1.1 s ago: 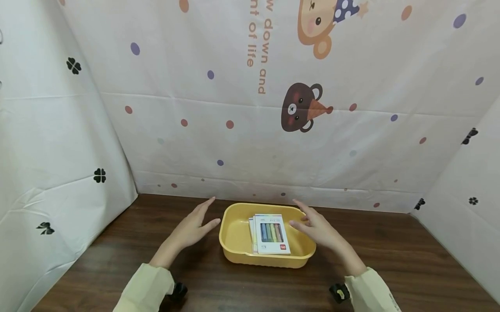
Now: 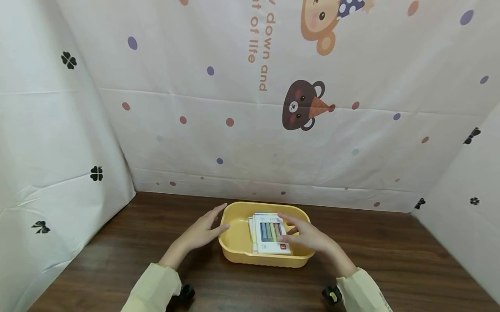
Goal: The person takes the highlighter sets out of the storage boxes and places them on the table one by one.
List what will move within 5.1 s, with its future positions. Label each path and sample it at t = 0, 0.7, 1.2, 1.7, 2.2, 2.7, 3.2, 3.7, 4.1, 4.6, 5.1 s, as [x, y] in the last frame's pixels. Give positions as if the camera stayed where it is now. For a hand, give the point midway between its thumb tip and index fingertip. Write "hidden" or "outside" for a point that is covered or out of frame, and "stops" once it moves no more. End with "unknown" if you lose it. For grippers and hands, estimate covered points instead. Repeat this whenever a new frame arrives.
white box of pastel highlighters with window: [272, 233] [272, 233] [272, 233] [272, 232] [273, 230] [272, 230] [274, 230] [276, 229] [283, 229] [287, 233] [292, 240]
right hand: [280, 228] [277, 238] [277, 237] [279, 234] [281, 233] [281, 233] [282, 232] [286, 231] [294, 232] [298, 236] [302, 244]

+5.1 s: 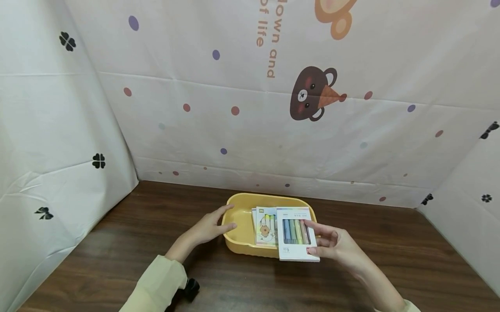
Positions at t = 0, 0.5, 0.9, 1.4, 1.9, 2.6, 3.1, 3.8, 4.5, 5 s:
white box of pastel highlighters with window: [297, 234] [302, 243] [304, 251] [308, 262] [309, 272] [308, 285] [307, 292] [304, 296] [301, 294] [299, 295]
right hand: [307, 239] [312, 248] [317, 258] [321, 268] [323, 279] [323, 292] [324, 298] [321, 304] [310, 302] [311, 304]

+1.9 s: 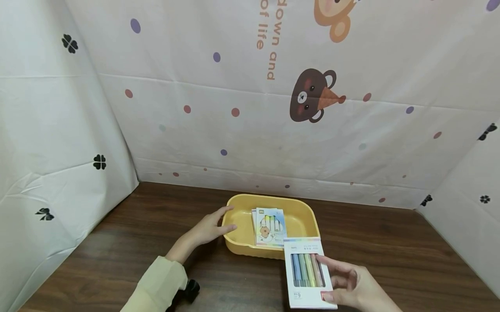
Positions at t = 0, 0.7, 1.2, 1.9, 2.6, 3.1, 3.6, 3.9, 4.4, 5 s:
white box of pastel highlighters with window: [309, 272] [308, 285] [307, 292] [304, 296] [301, 294] [299, 296] stops
right hand: [323, 280] [323, 292] [324, 298] [321, 304] [310, 302] [311, 305] [318, 306] [317, 300] [315, 279] [309, 261]

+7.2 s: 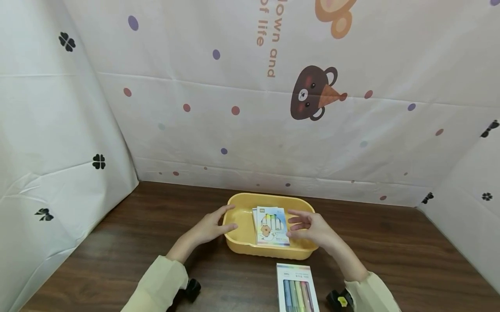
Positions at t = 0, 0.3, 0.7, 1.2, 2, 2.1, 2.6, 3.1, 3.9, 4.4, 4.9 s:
light blue highlighter box with cartoon lion: [273, 226] [273, 226] [273, 226] [273, 226] [273, 226] [272, 226] [273, 226] [274, 225] [275, 223] [279, 223] [283, 224]
right hand: [289, 224] [287, 222] [285, 224] [282, 230] [280, 232] [280, 232] [281, 229] [282, 227] [284, 226] [288, 226] [292, 225]

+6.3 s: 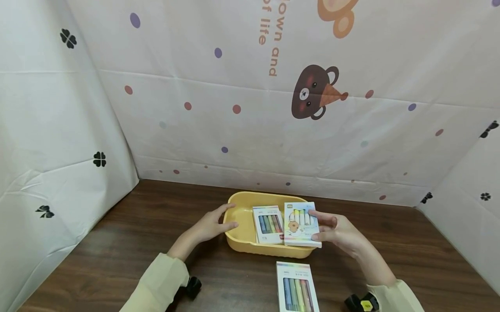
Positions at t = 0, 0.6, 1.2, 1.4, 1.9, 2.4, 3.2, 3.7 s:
light blue highlighter box with cartoon lion: [302, 224] [308, 227] [312, 230] [314, 231] [320, 232] [327, 232] [335, 231] [343, 228]
right hand: [314, 226] [320, 229] [326, 232] [327, 233] [331, 234] [342, 235] [348, 234] [358, 231]

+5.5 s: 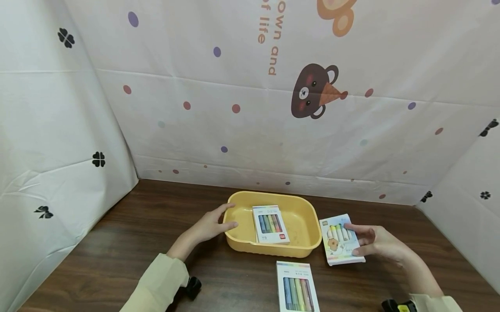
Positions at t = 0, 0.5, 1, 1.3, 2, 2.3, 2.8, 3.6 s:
right hand: [353, 241] [350, 244] [351, 245] [355, 246] [354, 241] [350, 238] [341, 229] [326, 220]

